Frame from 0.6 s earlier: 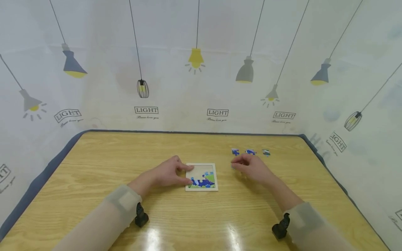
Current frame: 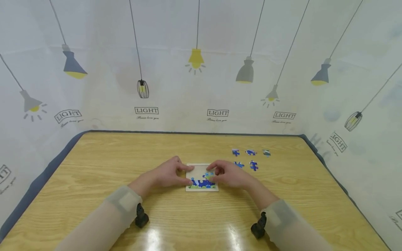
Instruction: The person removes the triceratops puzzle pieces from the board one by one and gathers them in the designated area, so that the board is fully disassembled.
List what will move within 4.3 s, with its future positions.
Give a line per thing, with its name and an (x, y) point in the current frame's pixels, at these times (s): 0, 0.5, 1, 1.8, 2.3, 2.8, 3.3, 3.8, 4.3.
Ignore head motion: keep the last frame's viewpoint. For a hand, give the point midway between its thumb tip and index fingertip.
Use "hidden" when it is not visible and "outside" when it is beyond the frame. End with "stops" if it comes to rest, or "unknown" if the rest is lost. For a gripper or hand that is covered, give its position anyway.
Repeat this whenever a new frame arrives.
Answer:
light blue and green puzzle piece: (209, 176) (210, 176) (210, 176) (210, 175) (211, 174) (230, 166) (259, 162) (270, 165) (269, 165)
right hand: (208, 173) (209, 174) (209, 174) (210, 172) (213, 169) (232, 164) (259, 158) (267, 162) (267, 162)

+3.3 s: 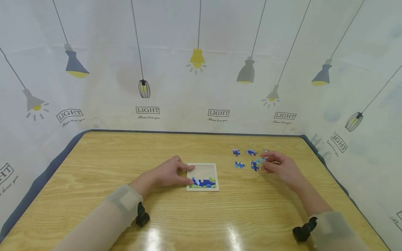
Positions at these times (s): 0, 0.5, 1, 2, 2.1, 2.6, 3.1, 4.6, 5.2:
light blue and green puzzle piece: (260, 162) (270, 165) stops
right hand: (259, 158) (268, 162) (268, 162) (269, 162) (269, 161) (240, 161) (198, 174) (196, 175) (199, 169)

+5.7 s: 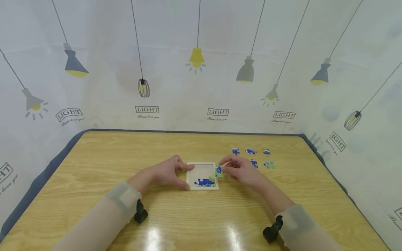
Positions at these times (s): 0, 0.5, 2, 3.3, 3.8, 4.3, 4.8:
green and blue corner puzzle piece: (219, 172) (240, 179) stops
wide dark blue puzzle piece: (202, 183) (202, 183) (202, 183) (202, 183) (204, 182) (203, 182) (211, 175)
right hand: (220, 165) (238, 171) (236, 170) (205, 180) (206, 180) (206, 179) (214, 173)

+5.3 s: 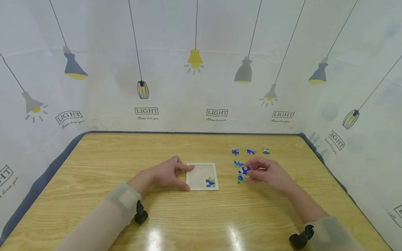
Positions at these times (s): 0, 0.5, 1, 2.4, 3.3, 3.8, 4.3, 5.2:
wide dark blue puzzle piece: (246, 171) (259, 179) (257, 180) hidden (258, 180) stops
right hand: (245, 168) (257, 175) (255, 176) (244, 172) (210, 178) stops

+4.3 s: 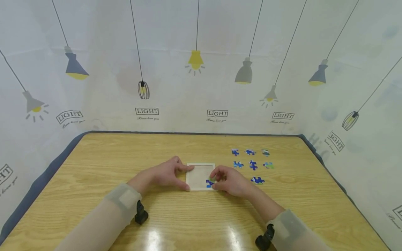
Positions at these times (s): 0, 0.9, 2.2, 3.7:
blue, green and white corner puzzle piece: (210, 183) (211, 183) (272, 176) (274, 179)
right hand: (211, 179) (211, 178) (268, 172) (269, 175)

